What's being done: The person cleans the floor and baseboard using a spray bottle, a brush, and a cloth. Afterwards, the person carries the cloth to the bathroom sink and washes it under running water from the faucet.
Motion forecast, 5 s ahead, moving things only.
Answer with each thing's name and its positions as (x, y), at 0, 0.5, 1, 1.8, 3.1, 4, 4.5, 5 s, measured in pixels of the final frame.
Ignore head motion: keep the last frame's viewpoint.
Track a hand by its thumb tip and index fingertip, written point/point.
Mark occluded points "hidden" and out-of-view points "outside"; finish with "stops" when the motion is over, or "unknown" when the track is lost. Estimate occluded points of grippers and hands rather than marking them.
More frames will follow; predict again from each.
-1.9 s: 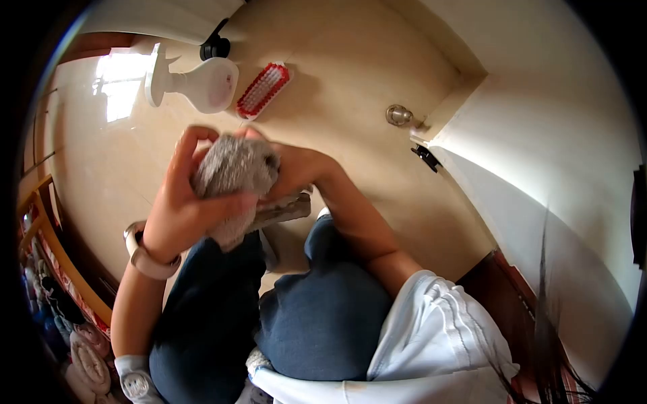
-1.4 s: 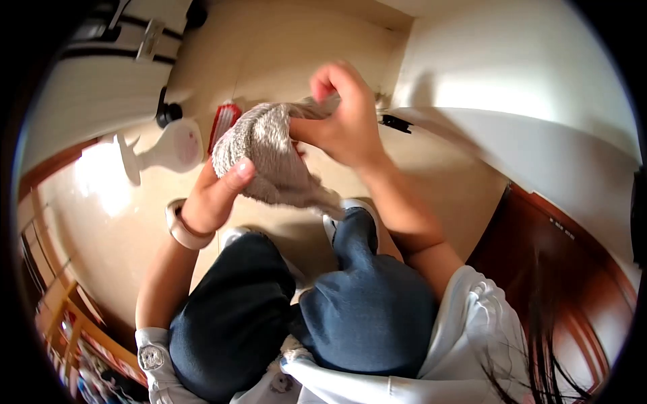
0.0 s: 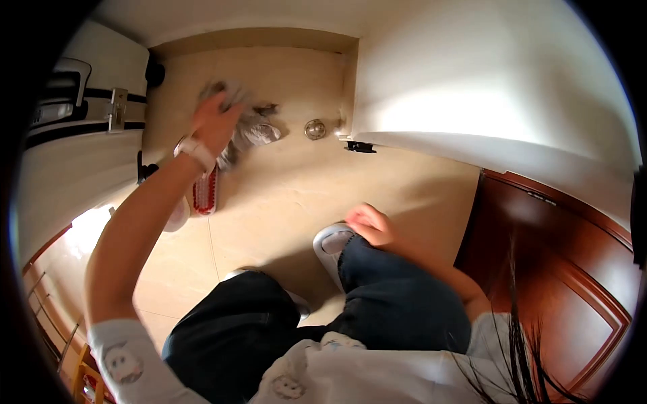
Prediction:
grey cleaning cloth: (239, 123) (269, 73) (311, 65) (315, 71) (296, 83) (307, 152) (319, 144) (309, 163)
left hand: (236, 106)/(232, 101) (296, 82)/(294, 53) (325, 82)/(337, 53) (322, 79)/(337, 53) (312, 100)/(335, 91) (303, 153)/(307, 136) (338, 115)/(339, 98) (339, 209)/(337, 178)
right hand: (351, 228)/(349, 220) (381, 236)/(378, 234) (376, 235)/(373, 232) (381, 239)/(380, 236) (377, 234)/(375, 232) (374, 242)/(373, 241) (371, 239)/(372, 239) (368, 236)/(368, 237)

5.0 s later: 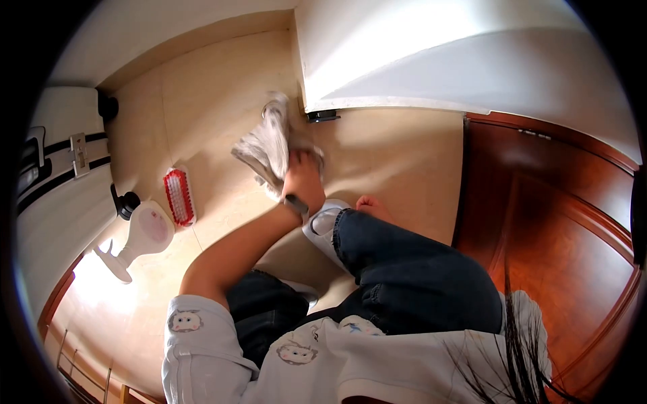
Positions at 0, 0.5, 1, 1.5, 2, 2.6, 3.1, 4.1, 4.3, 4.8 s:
grey cleaning cloth: (275, 147) (274, 151) (240, 157) (233, 173) (256, 159) (259, 226) (211, 237) (175, 313) (199, 291) (201, 261)
left hand: (318, 187)/(308, 155) (312, 170)/(316, 137) (258, 165)/(254, 140) (217, 165)/(211, 142) (263, 172)/(269, 147) (265, 248)/(276, 237) (229, 254)/(225, 227) (184, 319)/(185, 311) (204, 298)/(195, 278) (213, 256)/(197, 246)
right hand: (356, 208)/(356, 209) (354, 208)/(354, 209) (358, 210)/(357, 212) (349, 205)/(348, 207) (348, 201)/(348, 203) (348, 200)/(348, 203) (347, 204)/(347, 206) (359, 244)/(354, 246) (349, 235)/(344, 236) (329, 205)/(326, 202)

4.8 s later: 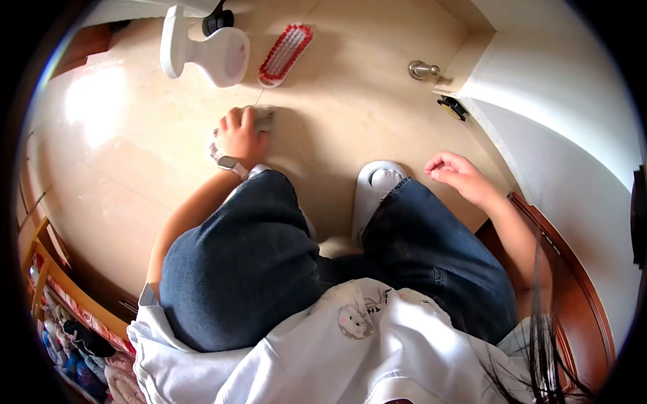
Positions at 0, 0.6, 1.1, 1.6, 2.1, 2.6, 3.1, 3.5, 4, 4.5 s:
grey cleaning cloth: (246, 128) (279, 128) (265, 108) (227, 139) (149, 297) hidden hidden hidden hidden hidden
red and white scrub brush: (284, 55) (278, 58) (309, 77) (213, 149) (131, 254) hidden hidden hidden hidden hidden
red-brown wooden door: (566, 303) (566, 303) (566, 303) (566, 303) (566, 303) (566, 303) (566, 303) (566, 303) outside outside
left hand: (261, 133)/(256, 111) (272, 130)/(271, 103) (244, 99)/(267, 87) (205, 147)/(216, 125) (141, 309)/(135, 286) unknown
right hand: (431, 171)/(425, 168) (301, 48)/(279, 38) (316, 91)/(320, 64) (295, 117)/(296, 64) (400, 239)/(411, 221) outside/(494, 391) outside outside outside outside

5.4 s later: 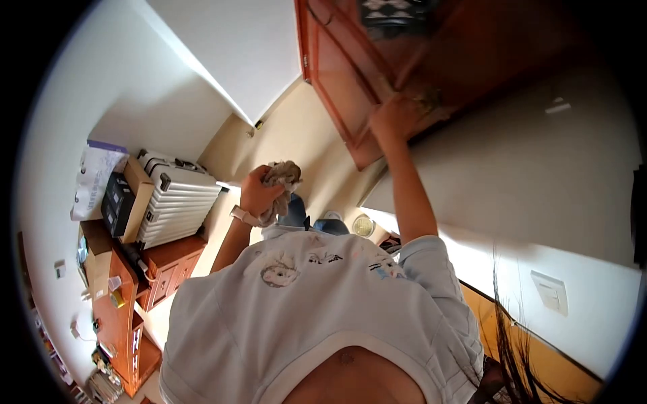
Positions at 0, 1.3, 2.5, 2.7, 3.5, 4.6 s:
grey cleaning cloth: (280, 186) (337, 95) outside outside (504, 21) (568, 123)
red-brown wooden door: (404, 61) outside hidden hidden hidden hidden
left hand: (275, 186)/(270, 172) (341, 93)/(335, 85) outside outside (507, 21)/(508, 22) (571, 125)/(571, 129)
right hand: (374, 106)/(386, 97) (510, 129)/(498, 129) outside outside (544, 11)/(542, 9) (585, 88)/(587, 90)

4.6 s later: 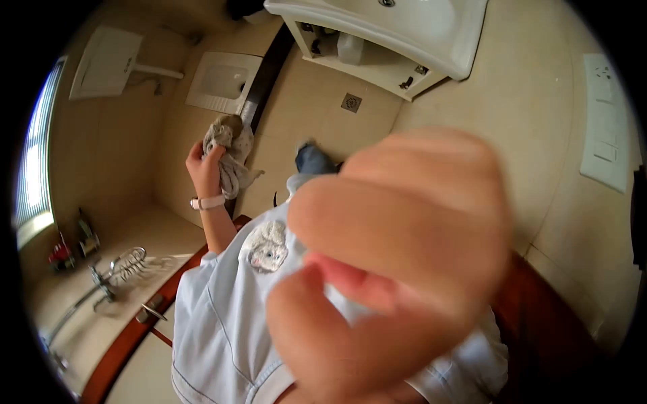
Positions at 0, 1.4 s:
grey cleaning cloth: (229, 151) outside
left hand: (219, 148)/(216, 142) outside
right hand: (303, 270)/(293, 259) outside

